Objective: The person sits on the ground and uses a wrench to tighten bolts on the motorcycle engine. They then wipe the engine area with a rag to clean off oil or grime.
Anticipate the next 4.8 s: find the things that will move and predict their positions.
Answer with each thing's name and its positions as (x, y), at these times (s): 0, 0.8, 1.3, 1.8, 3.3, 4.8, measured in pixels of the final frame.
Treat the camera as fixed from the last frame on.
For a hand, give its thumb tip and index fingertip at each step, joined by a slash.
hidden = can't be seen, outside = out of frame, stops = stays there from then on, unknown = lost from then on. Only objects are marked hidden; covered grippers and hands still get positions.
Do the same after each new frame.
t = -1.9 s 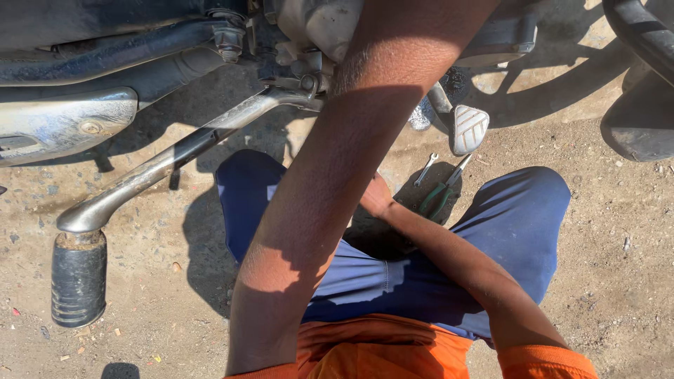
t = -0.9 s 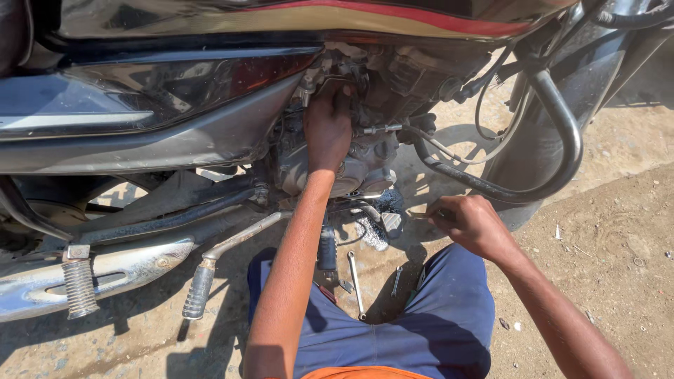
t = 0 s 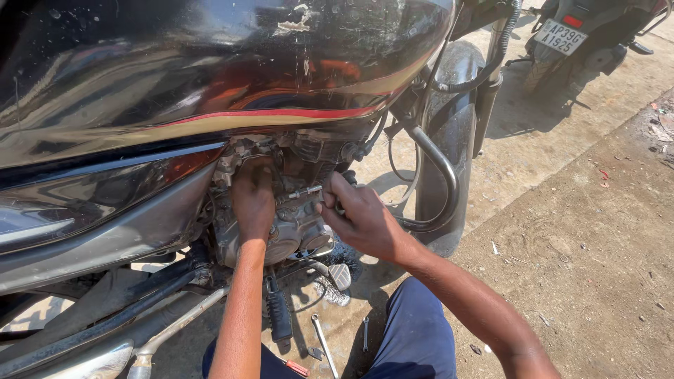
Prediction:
green-handled needle-nose pliers: (331, 204) (310, 167) (299, 173) (298, 177) hidden hidden
left hand: (264, 169)/(269, 160) (264, 168)/(273, 157) (269, 174)/(275, 157) (272, 179)/(278, 154) (267, 184)/(275, 159) (323, 315)/(320, 310)
right hand: (320, 207)/(333, 199) (304, 162)/(315, 163) (301, 174)/(313, 186) (301, 175)/(308, 192) (361, 309)/(361, 303) (444, 179)/(442, 181)

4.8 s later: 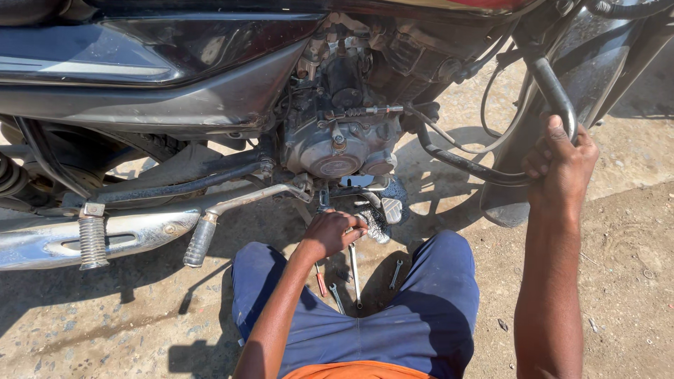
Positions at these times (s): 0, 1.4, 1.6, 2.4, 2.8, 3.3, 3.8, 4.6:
dark grey rag: hidden hidden (538, 272) (428, 263) (381, 223) (370, 197) (364, 199) (375, 203)
left hand: (364, 234)/(362, 230) (370, 231)/(366, 227) (374, 237)/(372, 218) (354, 271)/(373, 256) (361, 247)/(359, 244) (322, 204)/(332, 204) (319, 204)/(327, 207) (318, 202)/(324, 206)
right hand: (553, 118)/(548, 121) (580, 308)/(601, 278) (505, 328)/(513, 294) (423, 301)/(418, 281) (363, 251)/(365, 252) (337, 203)/(340, 205) (385, 192)/(373, 179) (340, 198)/(348, 194)

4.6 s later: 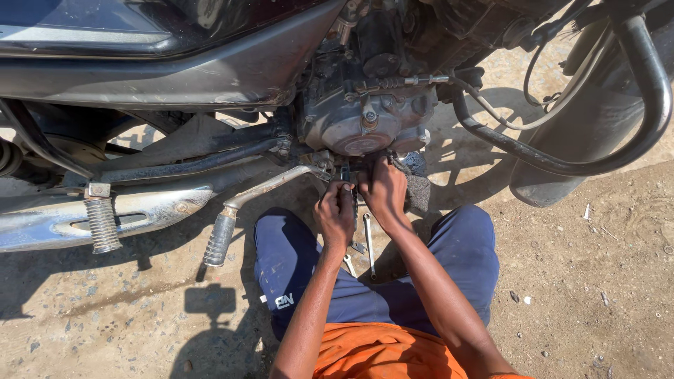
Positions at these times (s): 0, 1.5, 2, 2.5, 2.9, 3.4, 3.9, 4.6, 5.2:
dark grey rag: (405, 184) (372, 188) (379, 173) (370, 177) (377, 194) (368, 181) (367, 184) (367, 173) (362, 182)
left hand: (345, 185)/(350, 189) (365, 188)/(350, 173) (362, 185)/(352, 163) (355, 189)/(347, 168) (357, 186)/(345, 160) (352, 184)/(342, 165) (354, 191)/(348, 171) (362, 185)/(353, 180) (350, 176)/(347, 170)
right hand: (365, 177)/(373, 172) (389, 189)/(392, 167) (377, 180)/(381, 160) (379, 185)/(377, 173) (390, 180)/(382, 174) (374, 177)/(367, 162) (380, 182)/(382, 166) (364, 188)/(374, 164) (372, 165)/(365, 157)

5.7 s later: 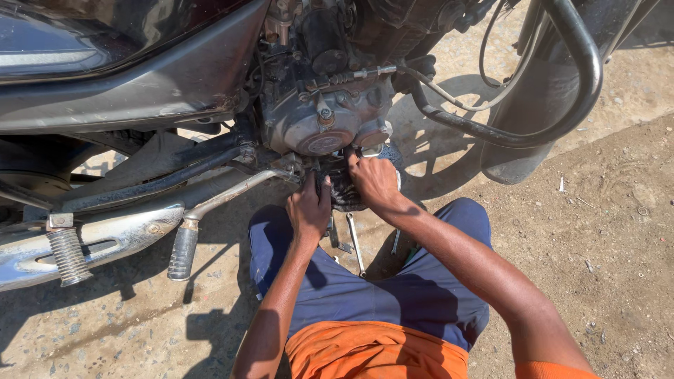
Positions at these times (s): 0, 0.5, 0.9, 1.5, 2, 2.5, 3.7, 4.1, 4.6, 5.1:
dark grey rag: (343, 187) (353, 209) (354, 175) (338, 169) (342, 176) (335, 172) (346, 188) (349, 192) (341, 169) (359, 201)
left hand: (327, 179)/(319, 172) (327, 177)/(318, 172) (343, 187)/(329, 190) (342, 209)/(335, 196) (340, 208)/(334, 197) (341, 205)/(336, 197) (343, 211)/(336, 205) stops
right hand: (355, 172)/(356, 161) (372, 191)/(370, 196) (356, 177)/(355, 176) (341, 187)/(343, 164) (367, 168)/(356, 157) (333, 178)/(335, 163) (352, 179)/(349, 155) (357, 164)/(353, 147) (333, 175)/(332, 164) (382, 195)/(362, 184)

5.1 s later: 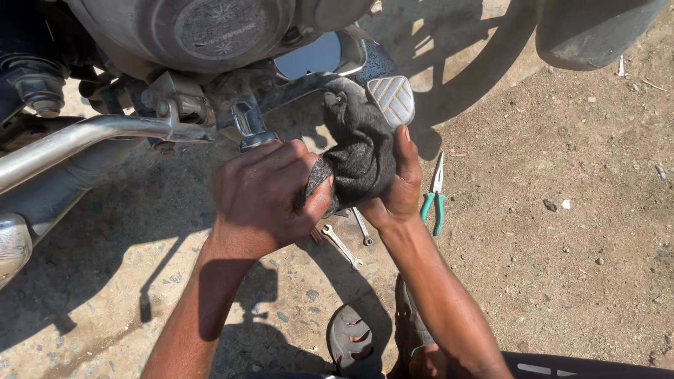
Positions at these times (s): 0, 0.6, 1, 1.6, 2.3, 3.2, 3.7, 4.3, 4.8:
dark grey rag: (356, 149) (318, 97) (330, 83) (317, 94) (333, 237) (228, 271) (264, 253) (296, 171) (329, 85)
red-handled screwdriver: (315, 235) (315, 235) (315, 235) (315, 235) hidden (314, 248) (367, 262) (385, 187) hidden
left hand: (325, 181)/(313, 166) (325, 178)/(311, 168) (327, 178)/(315, 163) (329, 191)/(317, 169) (334, 267)/(321, 222) (192, 283)/(210, 261) (236, 245)/(255, 230) (356, 193)/(373, 142) (329, 111)/(315, 85)
right hand: (396, 130)/(354, 116) (333, 125)/(327, 102) (376, 80)/(355, 60) (356, 89)/(333, 73) (396, 275)/(367, 241) (312, 245)/(308, 222) (380, 267)/(372, 269) (395, 197)/(384, 199) (354, 88)/(332, 52)

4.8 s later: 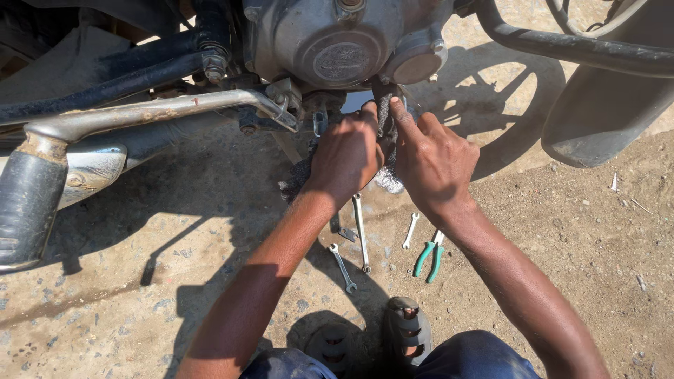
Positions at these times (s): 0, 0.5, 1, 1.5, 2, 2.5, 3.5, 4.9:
dark grey rag: (383, 121) (302, 178) (366, 118) (371, 124) (359, 126) (363, 119) (356, 121) (350, 129)
red-handled screwdriver: hidden hidden hidden (378, 140) (376, 128) (361, 146) hidden hidden
left hand: (376, 141)/(370, 120) (386, 146)/(381, 133) (364, 144)/(360, 138) (356, 146)/(352, 130) (353, 144)/(346, 127) (350, 147)/(352, 127) (346, 142)/(348, 129) (340, 151)/(333, 145)
right hand: (402, 127)/(395, 98) (384, 134)/(386, 131) (388, 123)/(377, 105) (388, 138)/(377, 128) (385, 130)/(372, 120) (373, 126)/(366, 139) (374, 101)/(376, 91) (372, 129)/(359, 114)

